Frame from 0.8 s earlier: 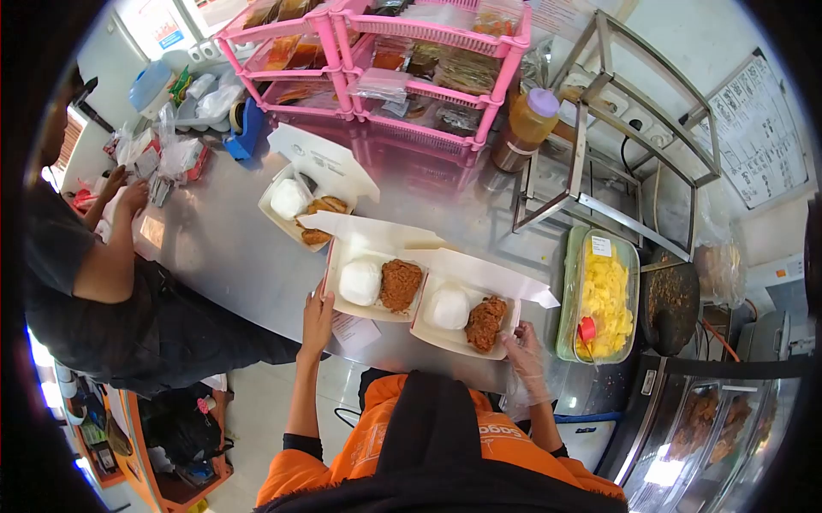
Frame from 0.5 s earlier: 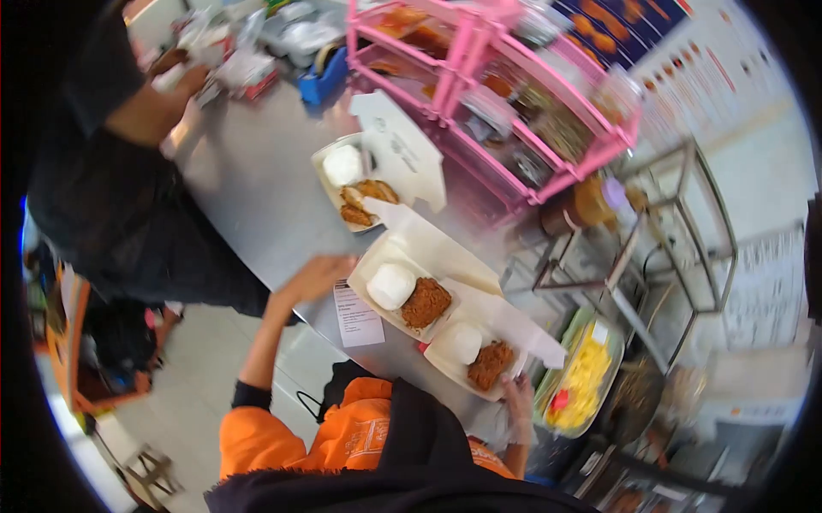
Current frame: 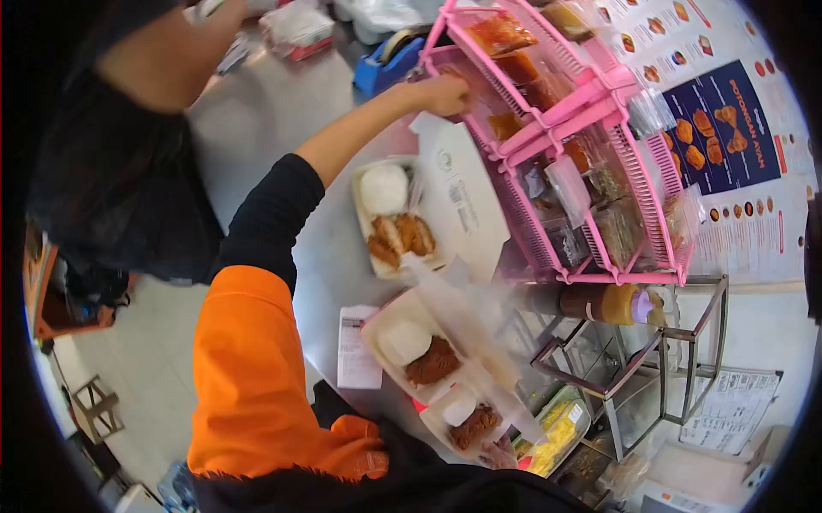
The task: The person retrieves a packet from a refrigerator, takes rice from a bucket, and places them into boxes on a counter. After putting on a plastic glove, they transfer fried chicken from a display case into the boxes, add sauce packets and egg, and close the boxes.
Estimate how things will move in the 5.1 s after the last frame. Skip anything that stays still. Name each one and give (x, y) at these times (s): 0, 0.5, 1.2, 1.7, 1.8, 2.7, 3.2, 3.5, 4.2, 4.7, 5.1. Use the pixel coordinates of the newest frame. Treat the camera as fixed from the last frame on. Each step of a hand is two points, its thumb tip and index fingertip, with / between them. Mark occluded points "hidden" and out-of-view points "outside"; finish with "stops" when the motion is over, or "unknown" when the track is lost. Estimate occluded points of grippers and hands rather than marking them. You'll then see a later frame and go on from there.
open meal box with rice and fried chicken: (419, 346) (419, 346) (419, 346) (419, 346) (419, 346) (419, 346) (419, 346) (419, 346) (419, 346) (408, 319) (393, 228)
open meal box with rice and chicken drumstick: (470, 416) (466, 414) (466, 414) (466, 414) (466, 414) (466, 414) (466, 414) (466, 414) (470, 413) (463, 400) (444, 315)
orange sauce packet: (503, 124) (498, 126) (492, 127) (473, 104) (461, 94) (465, 350) (453, 354) (453, 354) (453, 354) (421, 299) (398, 200)
orange sauce packet: (503, 124) (498, 126) (492, 127) (472, 104) (460, 93) (465, 345) (466, 359) (484, 436) (487, 412) (474, 387) (452, 294)
white paper receipt: (358, 348) (358, 348) (358, 348) (358, 348) (358, 348) (358, 348) (358, 348) (358, 348) (358, 348) (347, 336) (331, 243)
left hand: (471, 111)/(470, 107) (509, 131)/(509, 124) (501, 127)/(506, 119) (474, 93)/(465, 86) (476, 78)/(465, 67) (457, 355)/(457, 348) (460, 361)/(463, 351) (484, 433)/(492, 429) (421, 430)/(433, 424) (356, 341)/(360, 309) (340, 252)/(338, 212)
right hand: (485, 444)/(492, 429) (478, 428)/(485, 417) (479, 428)/(485, 418) (480, 441)/(489, 426) (478, 441)/(485, 429) (481, 447)/(490, 433) (480, 447)/(491, 434) (481, 447)/(491, 434) (482, 448)/(489, 434) (483, 436)/(485, 421) (474, 375)/(475, 351)

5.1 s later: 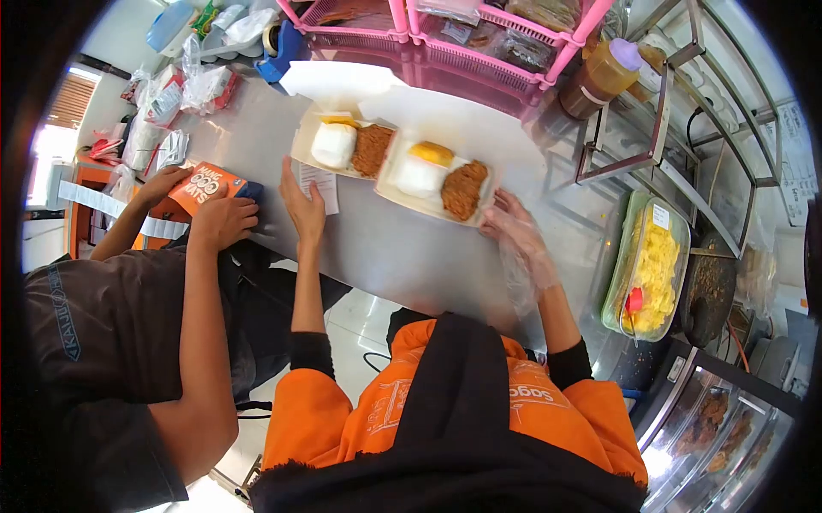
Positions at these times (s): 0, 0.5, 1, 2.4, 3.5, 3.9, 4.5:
open meal box with rice and fried chicken: (349, 141) (333, 131) (333, 131) (333, 131) (333, 131) (333, 131) hidden
open meal box with rice and chicken drumstick: (439, 177) (423, 159) (423, 159) (423, 159) (423, 159) (423, 159) hidden
orange sauce packet: (339, 121) (319, 108) (319, 108) (319, 108) hidden hidden hidden
orange sauce packet: (432, 154) (414, 138) (414, 138) (414, 138) hidden hidden hidden
white paper receipt: (321, 189) (300, 176) (300, 176) (300, 176) (300, 176) hidden hidden
left hand: (313, 182)/(285, 156) (467, 267)/(472, 246) (487, 261)/(486, 263) (480, 365)/(480, 354) (425, 421)/(436, 422) (385, 445)/(405, 439) (339, 475)/(364, 462)
right hand: (490, 209)/(491, 192) (476, 295)/(469, 262) (558, 309)/(526, 294) (634, 346)/(646, 350) outside outside outside

